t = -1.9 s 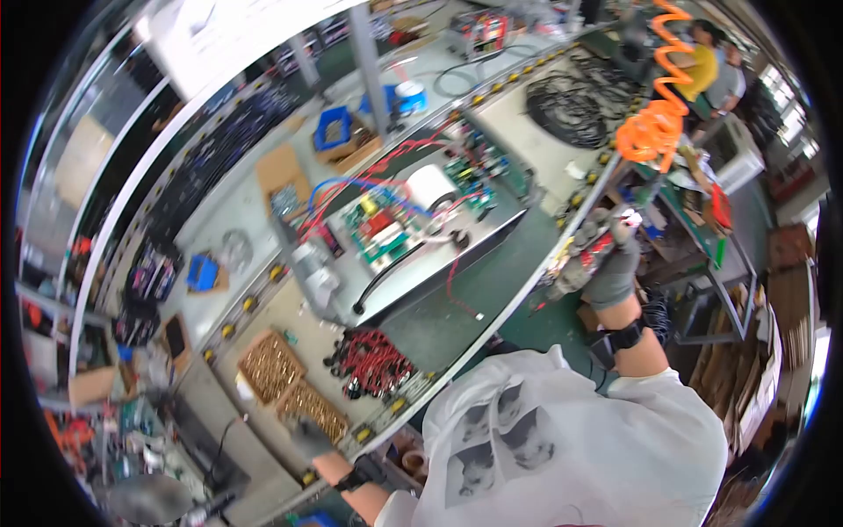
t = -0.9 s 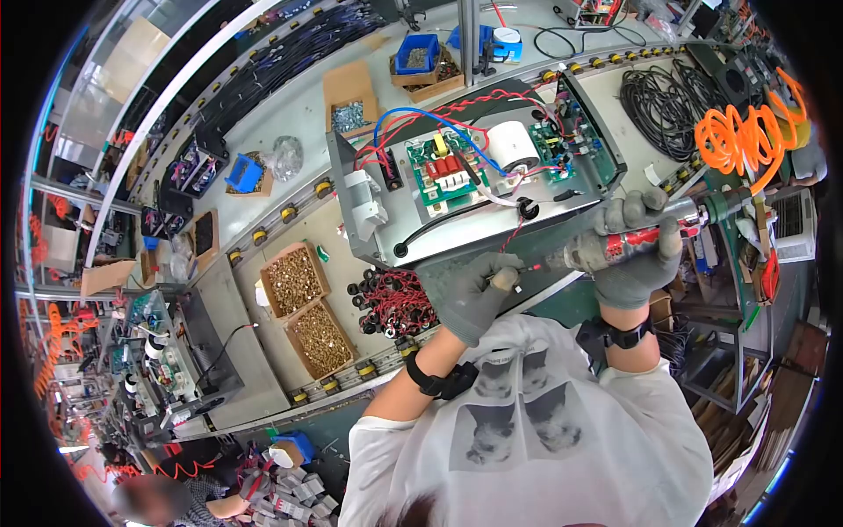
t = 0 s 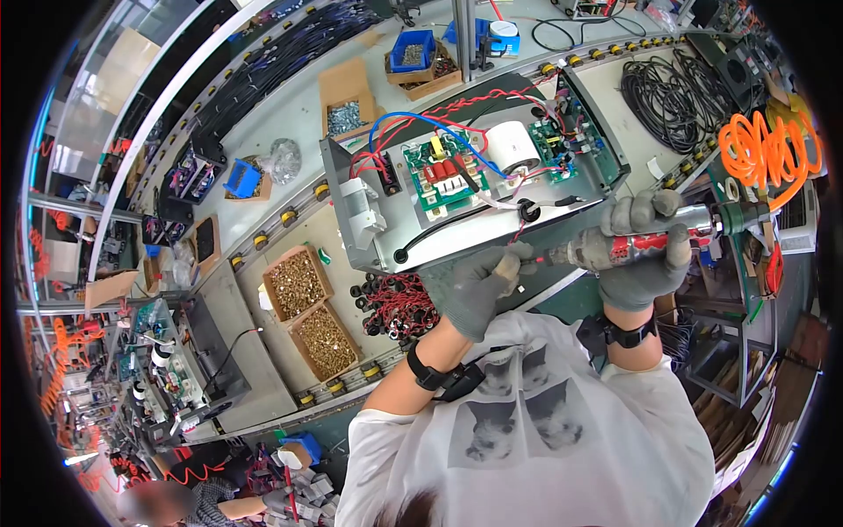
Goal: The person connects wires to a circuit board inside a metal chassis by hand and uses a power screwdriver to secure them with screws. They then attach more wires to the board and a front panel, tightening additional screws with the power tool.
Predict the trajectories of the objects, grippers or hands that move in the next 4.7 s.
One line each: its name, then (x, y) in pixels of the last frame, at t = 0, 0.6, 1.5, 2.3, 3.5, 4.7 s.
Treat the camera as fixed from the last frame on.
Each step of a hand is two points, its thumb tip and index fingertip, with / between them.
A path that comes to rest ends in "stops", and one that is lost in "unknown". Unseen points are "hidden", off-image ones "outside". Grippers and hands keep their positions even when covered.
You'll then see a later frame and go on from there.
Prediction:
red and gray power screwdriver: (636, 246) (636, 229) (500, 189) (438, 173) (421, 162) (659, 259)
orange coiled air hose: (763, 150) (759, 149) (625, 27) (510, 11) outside (791, 223)
black sleeved cable: (431, 231) (431, 231) (414, 249) (406, 250) (408, 249) (424, 235)
left hand: (514, 253)/(528, 250) (475, 197)/(452, 179) (443, 225)/(460, 234) (447, 211)/(458, 225) (437, 208)/(455, 222) (522, 247)/(521, 229)
right hand: (683, 237)/(662, 200) (692, 217)/(669, 185) (531, 167)/(511, 139) (435, 157)/(433, 138) (399, 164)/(401, 137) (710, 254)/(699, 216)

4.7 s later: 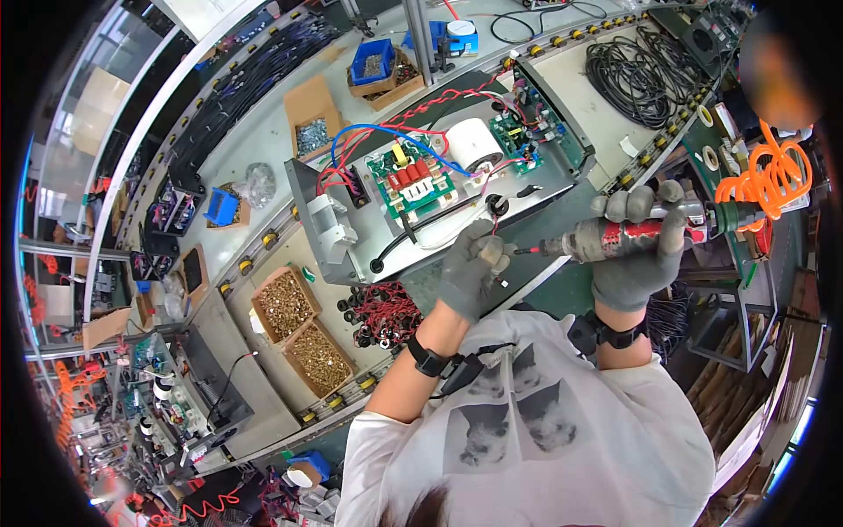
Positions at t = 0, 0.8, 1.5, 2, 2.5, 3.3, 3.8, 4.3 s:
red and gray power screwdriver: (628, 236) (626, 235) (651, 224) (568, 172) (480, 136) (441, 126) (469, 125) (657, 243)
orange coiled air hose: (768, 178) (759, 169) (779, 195) (715, 92) (585, 12) outside outside (756, 153)
white sleeved cable: (445, 242) (445, 242) (472, 197) (479, 227) (480, 227) (497, 225) (485, 222) (452, 240)
small brass screw: (510, 250) (518, 251) (539, 229) (471, 201) hidden hidden hidden hidden
left hand: (492, 243)/(489, 224) (504, 238)/(508, 227) (441, 182)/(455, 187) (454, 203)/(466, 211) (456, 205)/(469, 215) (470, 208)/(476, 215) (457, 198)/(449, 210) (491, 268)/(478, 254)
right hand: (682, 223)/(665, 186) (681, 221)/(661, 186) (704, 213)/(689, 184) (609, 142)/(590, 122) (469, 115)/(471, 99) (408, 133)/(415, 125) (434, 128)/(441, 101) (660, 224)/(665, 207)

